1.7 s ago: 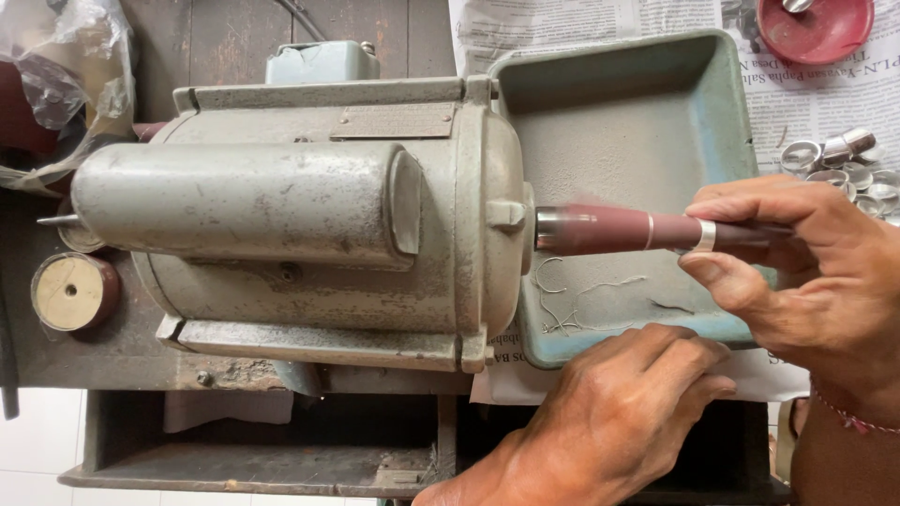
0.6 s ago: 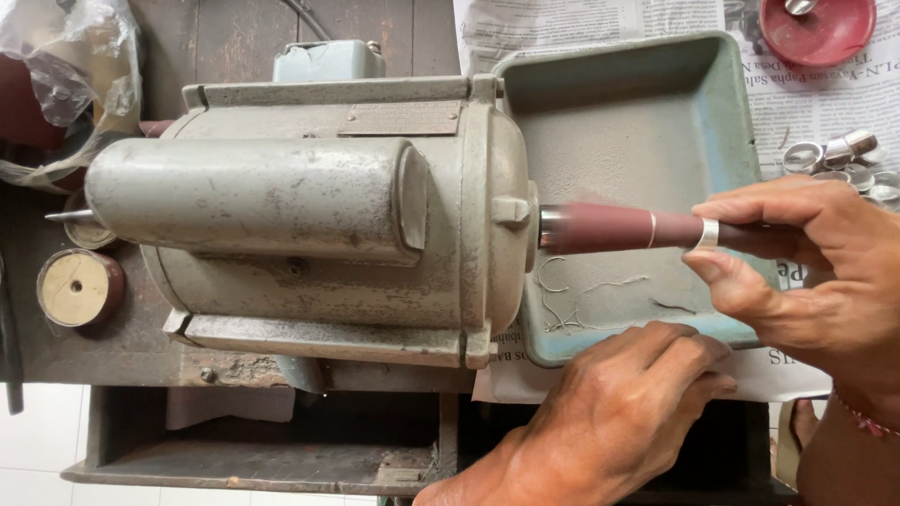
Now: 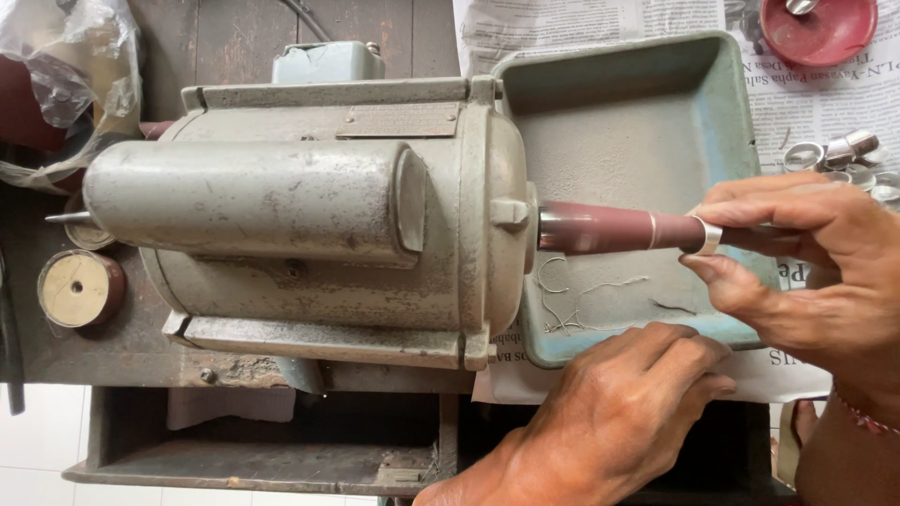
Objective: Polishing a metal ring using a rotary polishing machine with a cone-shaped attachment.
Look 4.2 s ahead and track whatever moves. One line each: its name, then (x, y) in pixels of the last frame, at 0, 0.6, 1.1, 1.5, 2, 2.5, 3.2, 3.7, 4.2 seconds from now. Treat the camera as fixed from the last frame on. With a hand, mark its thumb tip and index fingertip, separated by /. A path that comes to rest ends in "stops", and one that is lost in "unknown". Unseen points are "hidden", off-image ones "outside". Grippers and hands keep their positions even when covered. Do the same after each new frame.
wide silver ring: (707, 236) (708, 230) (806, 247) (847, 265) (804, 274) (783, 275) (804, 243) (760, 238) (735, 236)
left hand: (723, 380)/(714, 364) (724, 381)/(714, 364) (725, 379)/(721, 362) (728, 379)/(724, 358) (728, 378)/(729, 358) (731, 379)/(734, 354) (724, 377)/(722, 356) (720, 384)/(712, 362) (719, 390)/(695, 382)
right hand: (689, 267)/(692, 223) (696, 248)/(720, 202) (820, 263)/(799, 221) (854, 287)/(875, 242) (795, 297)/(834, 258) (773, 300)/(804, 259) (803, 260)/(822, 221) (752, 251)/(755, 212) (726, 248)/(721, 215)

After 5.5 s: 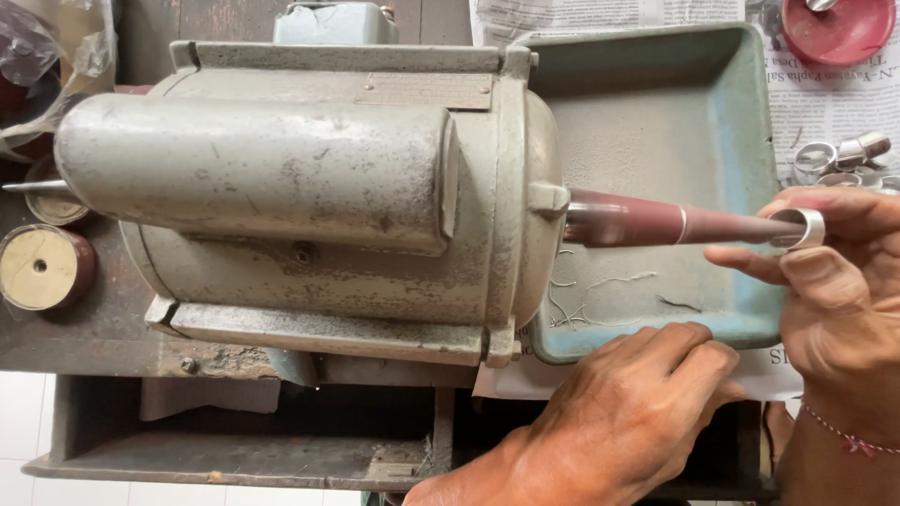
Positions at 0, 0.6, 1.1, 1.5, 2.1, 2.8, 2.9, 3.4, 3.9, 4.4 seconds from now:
wide silver ring: (800, 229) (773, 232) (764, 227) (775, 227) (867, 249) (841, 268) (826, 272) (792, 274) (788, 270) (806, 267)
left hand: (730, 387)/(714, 379) (710, 382)/(708, 381) (710, 386)/(701, 387) (713, 383)/(706, 383) (734, 385)/(724, 362) (738, 380)/(730, 360) (739, 381)/(732, 359) (735, 375)/(732, 357) stops
right hand: (802, 247)/(808, 205) (775, 254)/(795, 206) (758, 244)/(791, 206) (771, 245)/(801, 207) (864, 268)/(875, 230) (819, 281)/(874, 256) (805, 277)/(858, 262) (773, 282)/(817, 264) (767, 285)/(823, 250) (789, 274)/(825, 252)

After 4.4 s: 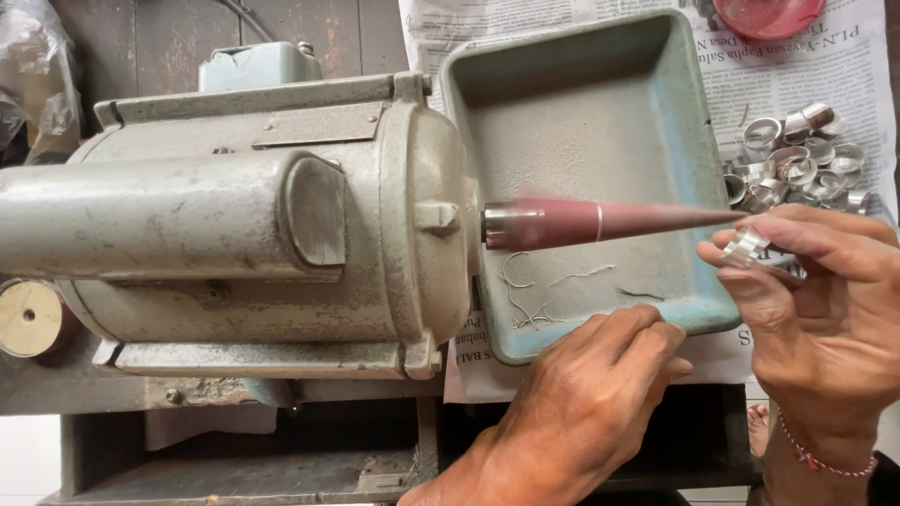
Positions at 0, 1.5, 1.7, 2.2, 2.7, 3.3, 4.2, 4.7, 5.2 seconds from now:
wide silver ring: (745, 249) (698, 223) (700, 219) (698, 221) (734, 212) (766, 223) (763, 238) (785, 239) (777, 252)
left hand: (679, 359)/(672, 342) (684, 371)/(660, 360) (686, 370)/(659, 360) (677, 368)/(655, 365) (683, 368)/(660, 359) (678, 365)/(659, 358) (681, 361)/(670, 344) (680, 360)/(668, 344) (685, 363)/(663, 350)
right hand: (730, 257)/(762, 231) (693, 234)/(703, 196) (697, 230)/(705, 192) (692, 232)/(704, 195) (736, 224)/(743, 195) (768, 233)/(775, 199) (766, 243)/(796, 213) (778, 271)/(790, 214) (791, 275)/(769, 223)

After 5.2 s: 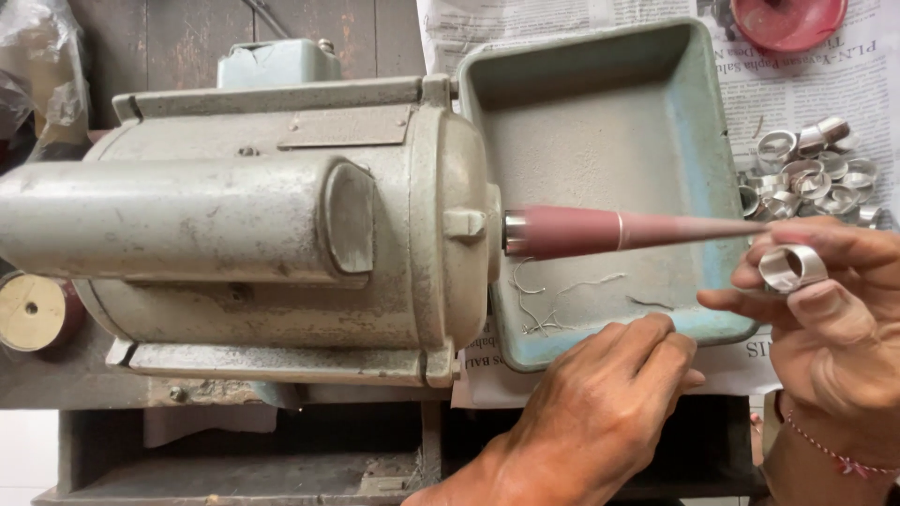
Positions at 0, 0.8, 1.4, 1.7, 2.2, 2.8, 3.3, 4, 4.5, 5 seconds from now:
wide silver ring: (792, 268) (813, 255) (778, 247) (774, 244) (734, 238) (731, 239) (726, 234) (727, 240) (795, 240) (737, 236)
left hand: (701, 376)/(679, 363) (702, 370)/(687, 362) (707, 367)/(692, 350) (705, 365)/(693, 346) (706, 368)/(694, 346) (709, 369)/(696, 349) (709, 370)/(697, 350) (712, 369)/(698, 349) (716, 374)/(706, 351) (713, 377)/(702, 356)
right hand: (806, 292)/(784, 239) (809, 268)/(828, 238) (763, 254)/(800, 222) (765, 251)/(798, 221) (727, 248)/(761, 208) (721, 252)/(746, 217) (727, 243)/(742, 207) (734, 250)/(735, 212) (770, 254)/(823, 229) (740, 249)/(769, 219)

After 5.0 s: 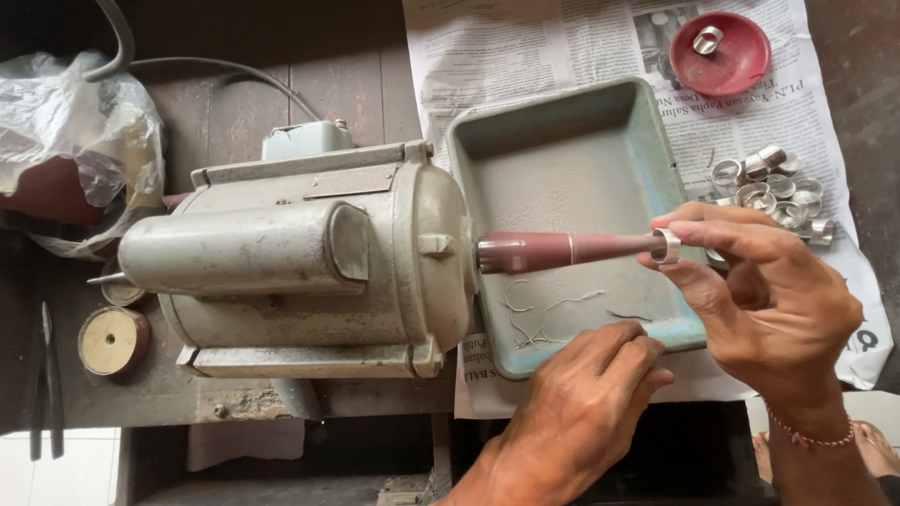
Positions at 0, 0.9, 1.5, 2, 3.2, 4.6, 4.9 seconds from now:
wide silver ring: (665, 246) (656, 251) (711, 251) (671, 249) (646, 247) (627, 247) (619, 246)
left hand: (665, 370)/(654, 352) (665, 369)/(654, 352) (665, 369)/(655, 349) (665, 368)/(651, 351) (651, 364)/(639, 372) (635, 361)/(637, 371) (636, 360)/(637, 368)
right hand: (669, 257)/(687, 231) (657, 263)/(672, 226) (705, 263)/(734, 240) (667, 255)/(692, 231) (638, 264)/(652, 224) (618, 263)/(652, 237) (616, 265)/(640, 236)

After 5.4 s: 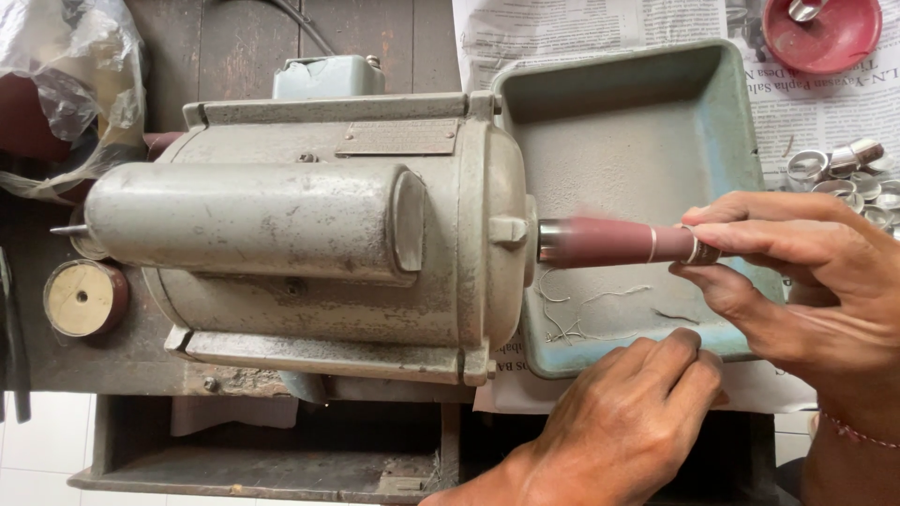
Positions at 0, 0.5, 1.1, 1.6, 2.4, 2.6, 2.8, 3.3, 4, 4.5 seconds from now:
wide silver ring: (692, 245) (695, 244) (694, 247) (690, 245) (740, 236) (743, 244) (758, 230) (805, 229) (765, 253) (762, 253)
left hand: (695, 368)/(695, 384) (690, 371)/(697, 382) (689, 369)/(692, 388) (690, 370)/(695, 382) (683, 382)/(690, 391) (689, 387)/(693, 393) (720, 383)/(691, 397) (721, 385)/(693, 397) (688, 391)/(692, 394) (684, 384)/(692, 388)
right hand: (685, 272)/(717, 231) (689, 272)/(705, 221) (684, 270)/(718, 234) (681, 265)/(710, 232) (728, 257)/(750, 203) (738, 274)/(758, 226) (760, 254)/(774, 208) (791, 253)/(808, 210) (778, 273)/(764, 227) (779, 262)/(763, 224)

